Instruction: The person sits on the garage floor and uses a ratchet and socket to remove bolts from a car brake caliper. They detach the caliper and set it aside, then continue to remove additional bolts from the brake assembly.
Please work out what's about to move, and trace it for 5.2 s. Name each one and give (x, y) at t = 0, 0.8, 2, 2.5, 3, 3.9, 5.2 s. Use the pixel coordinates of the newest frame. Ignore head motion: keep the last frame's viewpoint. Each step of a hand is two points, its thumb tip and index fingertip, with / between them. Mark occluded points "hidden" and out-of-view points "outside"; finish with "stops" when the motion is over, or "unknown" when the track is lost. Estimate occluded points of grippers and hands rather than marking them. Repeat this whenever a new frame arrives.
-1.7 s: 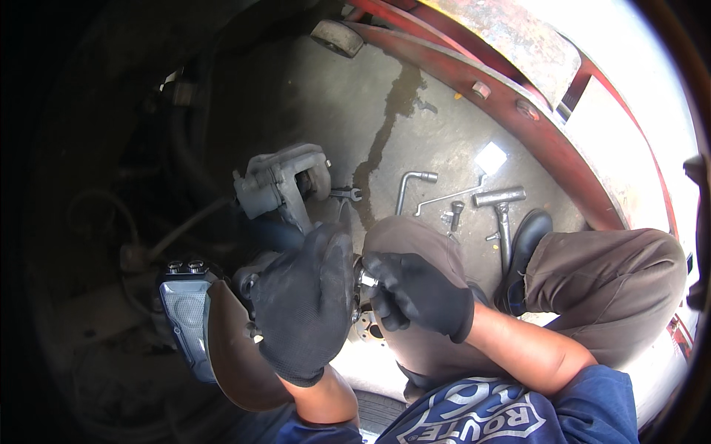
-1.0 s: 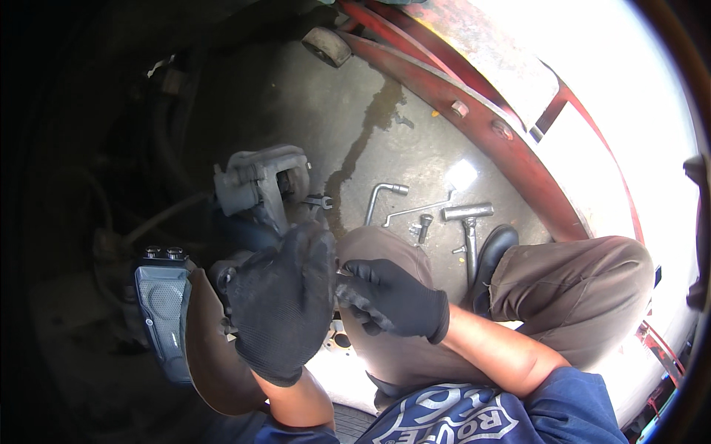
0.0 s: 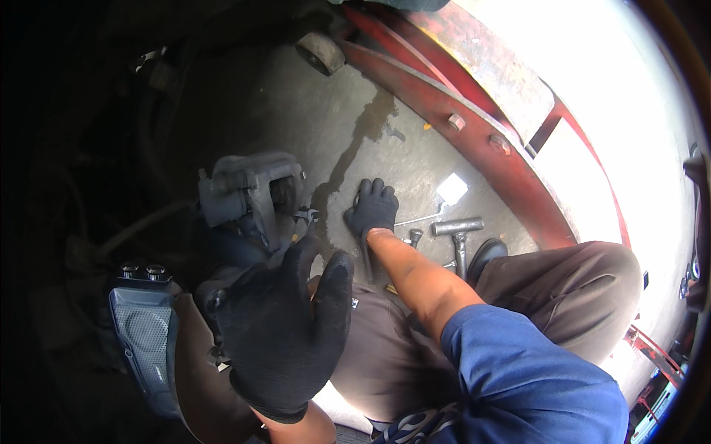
L-shaped chrome socket wrench: (364, 244) hidden hidden (370, 146) (349, 146) (486, 229) (400, 348)
left hand: (342, 273)/(312, 250) (343, 265)/(314, 248) (351, 278)/(315, 254) (356, 270)/(313, 251) (348, 250)/(310, 263) (423, 303)/(413, 282) (391, 308)/(395, 298)
right hand: (353, 208)/(367, 186) (382, 163)/(380, 158) (372, 178)/(370, 167) (342, 149)/(355, 156) (339, 88)/(345, 110) (473, 303)/(455, 290) (446, 241)/(427, 207)

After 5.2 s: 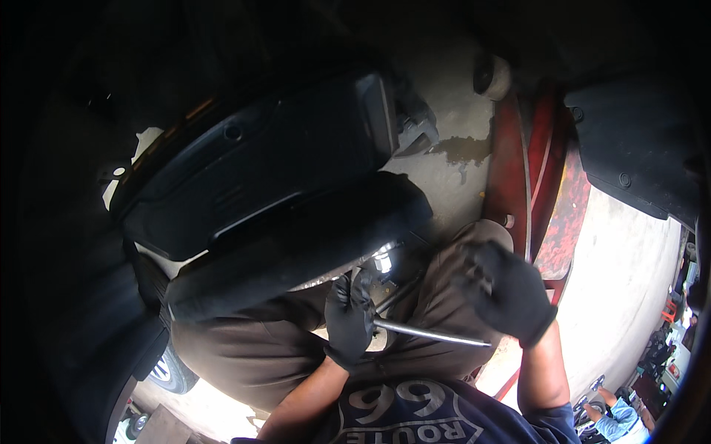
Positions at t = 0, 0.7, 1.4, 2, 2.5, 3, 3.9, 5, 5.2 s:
L-shaped chrome socket wrench: (411, 331) (396, 332) (439, 342) (439, 335) (439, 316) (469, 254) (466, 309) hidden hidden
left hand: (359, 279)/(366, 274) (376, 279)/(386, 272) (409, 318)/(413, 318) (410, 330)/(420, 301) (416, 314)/(409, 291) (385, 269)/(405, 268) (401, 304)/(411, 287) (400, 280)/(411, 276) (399, 281)/(412, 277)
right hand: (459, 285)/(466, 255) (406, 352)/(399, 322) (441, 354)/(453, 337) (441, 348)/(459, 337) (448, 330)/(447, 300) (467, 251)/(465, 221) (448, 269)/(454, 239) (468, 185)/(448, 163) (465, 164)/(436, 145)

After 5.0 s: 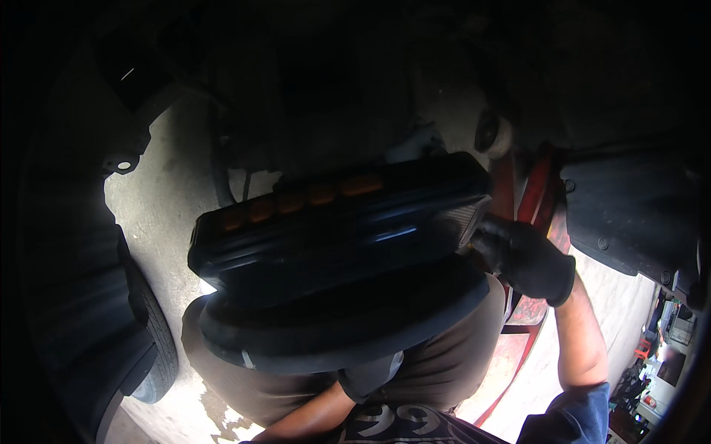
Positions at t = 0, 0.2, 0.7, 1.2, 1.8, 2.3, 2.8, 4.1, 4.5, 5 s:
L-shaped chrome socket wrench: hidden hidden hidden hidden hidden hidden hidden (446, 311) (421, 331) (392, 317)
chrome lug nut: hidden hidden hidden hidden hidden hidden hidden (392, 304) (420, 310) (422, 298)
left hand: (400, 321)/(407, 319) (399, 323)/(409, 319) (401, 329)/(408, 323) (397, 332)/(399, 315) (394, 331)/(406, 311) (396, 339)/(411, 321) (390, 340)/(411, 322) (403, 321)/(407, 318) (378, 343)/(406, 303) (386, 311)/(403, 262)
right hand: (476, 247)/(460, 225) (477, 230)/(455, 211) (464, 215)/(442, 194) (458, 210)/(441, 194) (447, 206)/(431, 194) (456, 200)/(440, 198) (460, 198)/(438, 183) (435, 312)/(423, 307) (405, 327)/(402, 312) (369, 316)/(370, 300)

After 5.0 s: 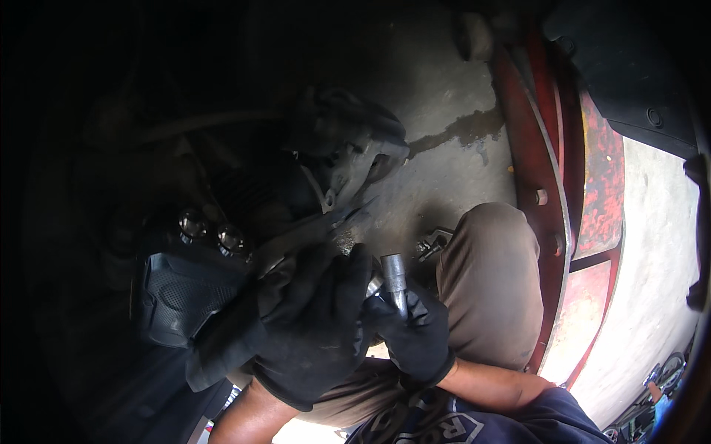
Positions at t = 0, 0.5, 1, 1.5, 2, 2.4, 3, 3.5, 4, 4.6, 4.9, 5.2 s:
L-shaped chrome socket wrench: (400, 302) (404, 305) (406, 342) (399, 328) (397, 326) (396, 325) (405, 316) (392, 345) (377, 374) (368, 389) (429, 349) (430, 304)
chrome lug nut: (378, 293) (378, 302) (378, 304) (376, 298) (375, 297) (374, 297) (365, 294) hidden hidden (354, 304) (341, 342) (357, 294)
rusty wheel hub flange: hidden hidden hidden hidden hidden hidden (357, 309) hidden hidden (317, 310) stops
left hand: (363, 309)/(355, 253) (364, 311)/(362, 247) (375, 310)/(371, 254) (365, 313)/(371, 256) (354, 317)/(373, 254) (353, 313)/(371, 254) (382, 335)/(372, 321) (395, 320)/(392, 310) (350, 431)/(330, 404) outside (633, 365)/(598, 355) (598, 284)/(579, 247)
right hand: (369, 308)/(370, 290) (382, 311)/(370, 302) (389, 341)/(403, 325) (374, 334)/(380, 303) (372, 328)/(372, 301) (368, 323)/(372, 295) (372, 318)/(372, 295) (388, 317)/(388, 300) (395, 298)/(373, 299) (372, 302)/(368, 292) (385, 276)/(358, 287) (423, 244)/(403, 251)

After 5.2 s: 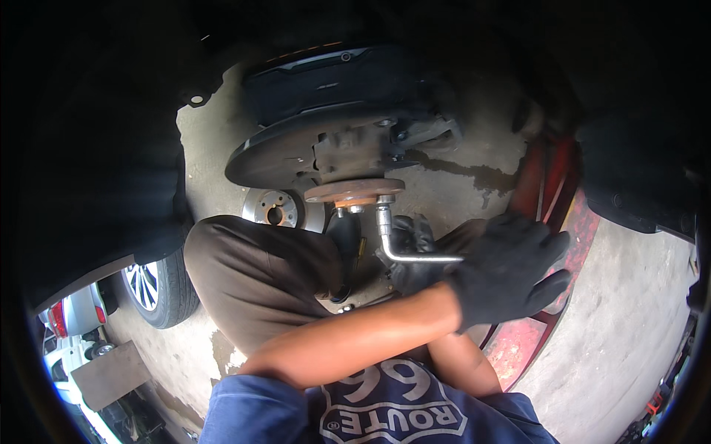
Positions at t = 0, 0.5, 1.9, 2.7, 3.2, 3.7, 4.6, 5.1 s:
L-shaped chrome socket wrench: (413, 259) (422, 250) (351, 276) (399, 272) (404, 268) (411, 265) (372, 233) (381, 247)
chrome lug nut: (383, 204) (377, 206) (372, 210) (355, 216) (366, 213) (374, 209) (367, 211) (366, 213)
rusty wheel hub flange: (354, 191) (356, 188) (369, 187) (365, 188) (365, 185) (354, 208) (367, 192) (368, 185)
left hand: (553, 273)/(546, 242) (331, 206)/(317, 185) (348, 198)/(334, 187) (338, 199)/(327, 182) (346, 197)/(352, 194) (326, 226)/(334, 216) (348, 206)/(352, 204) (347, 204)/(348, 207)
right hand: (419, 223)/(400, 222) (467, 230)/(443, 221) (376, 240)/(387, 221) (439, 257)/(512, 223) (471, 278)/(476, 276) (478, 278)/(483, 282) (354, 243)/(370, 231) (391, 235)/(402, 237)

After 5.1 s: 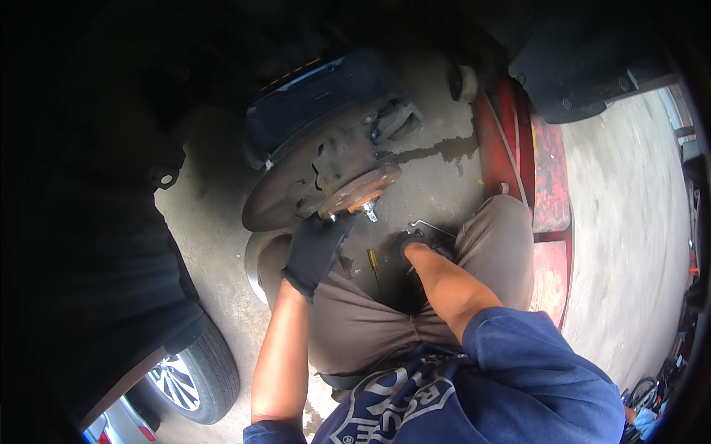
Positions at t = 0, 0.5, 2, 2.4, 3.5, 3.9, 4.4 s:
chrome lug nut: (371, 214) (371, 214) (414, 196) (420, 202) (415, 192) stops
rusty wheel hub flange: (360, 191) (358, 199) (364, 200) (369, 199) (379, 195) (372, 195) (372, 195)
left hand: (349, 216)/(350, 219) (348, 217)/(355, 216) (356, 228)/(322, 210) (370, 239)/(341, 205) (367, 237)/(339, 221) (391, 231)/(390, 222) (403, 210)/(395, 206)
right hand: (392, 238)/(402, 236) (393, 173)/(381, 158) (404, 202)/(408, 208) (407, 210)/(412, 208) (422, 261)/(426, 256) (416, 251)/(420, 244) (407, 231)/(413, 221)

